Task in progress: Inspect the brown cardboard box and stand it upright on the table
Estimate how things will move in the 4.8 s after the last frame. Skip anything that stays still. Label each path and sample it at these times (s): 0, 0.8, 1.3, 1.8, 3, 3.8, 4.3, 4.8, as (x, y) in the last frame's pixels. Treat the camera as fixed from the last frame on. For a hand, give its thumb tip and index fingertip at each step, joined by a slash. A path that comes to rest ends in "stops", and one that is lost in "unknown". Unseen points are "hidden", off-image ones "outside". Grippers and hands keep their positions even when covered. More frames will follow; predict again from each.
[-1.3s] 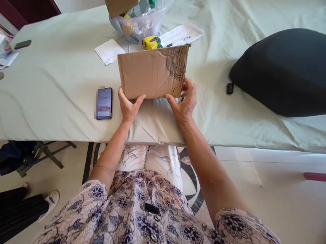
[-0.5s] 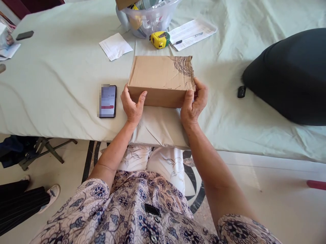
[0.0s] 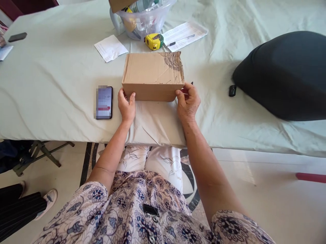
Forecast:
brown cardboard box with scribbled corner: (153, 76) (155, 73) (156, 74) (143, 78) (153, 61) (150, 64) (155, 70) (153, 70)
left hand: (133, 91)/(124, 87) (139, 95)/(126, 89) (150, 96)/(122, 85) (127, 90)/(112, 83) (155, 102)/(132, 77) (135, 95)/(135, 79) (126, 86)/(143, 86) (125, 86)/(150, 88)
right hand: (176, 90)/(177, 85) (171, 94)/(177, 94) (161, 95)/(176, 90) (159, 100)/(167, 90) (152, 106)/(152, 104) (177, 92)/(175, 84) (167, 99)/(178, 76) (146, 111)/(162, 81)

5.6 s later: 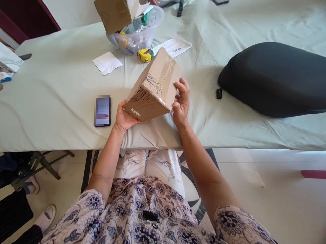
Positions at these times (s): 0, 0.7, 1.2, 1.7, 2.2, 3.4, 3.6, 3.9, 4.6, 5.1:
brown cardboard box with scribbled corner: (153, 85) (158, 93) (157, 88) (148, 81) (156, 81) (145, 81) (143, 84) (144, 84) (147, 82) (150, 86)
left hand: (124, 98)/(138, 100) (118, 97)/(136, 95) (121, 97)/(124, 94) (121, 99)/(123, 97) (122, 99)/(129, 98) (132, 97)/(117, 92) (126, 97)/(119, 94) (126, 97)/(118, 94) (134, 98)/(119, 93) (143, 103)/(120, 94)
right hand: (172, 105)/(172, 83) (197, 94)/(192, 78) (195, 86)/(185, 81) (172, 95)/(174, 83) (163, 100)/(177, 88) (168, 94)/(168, 87) (167, 95)/(167, 91) (166, 100)/(167, 99) (163, 99)/(169, 101) (156, 101)/(169, 101)

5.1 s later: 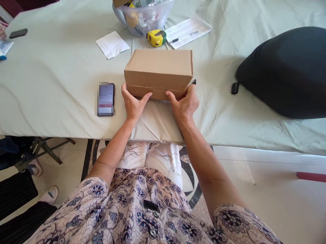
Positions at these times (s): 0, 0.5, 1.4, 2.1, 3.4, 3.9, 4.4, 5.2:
brown cardboard box with scribbled corner: (159, 74) (153, 74) (151, 69) (152, 66) (152, 66) (151, 63) (157, 71) (159, 75)
left hand: (150, 93)/(125, 82) (140, 86)/(118, 78) (147, 88)/(127, 72) (147, 90)/(132, 73) (117, 80)/(135, 73) (124, 79)/(134, 75) (130, 84)/(134, 68) (136, 82)/(136, 70)
right hand: (164, 92)/(179, 93) (170, 93)/(175, 101) (147, 104)/(153, 108) (152, 99)/(173, 68) unknown

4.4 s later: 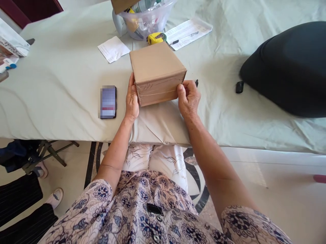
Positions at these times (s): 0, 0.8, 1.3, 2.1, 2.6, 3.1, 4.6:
black marker pen: (197, 84) (197, 84) (197, 84) (200, 77) (191, 93) (152, 109) (190, 86)
left hand: (132, 87)/(135, 71) (137, 85)/(137, 73) (143, 89)/(138, 73) (153, 97)/(139, 75) (155, 97)/(142, 77) (154, 95)/(144, 77) (145, 100)/(136, 84)
right hand: (181, 85)/(176, 89) (173, 96)/(175, 98) (175, 90)/(178, 96) (200, 86)/(195, 82) (187, 101)/(187, 81) (145, 105)/(146, 107) (179, 93)/(186, 85)

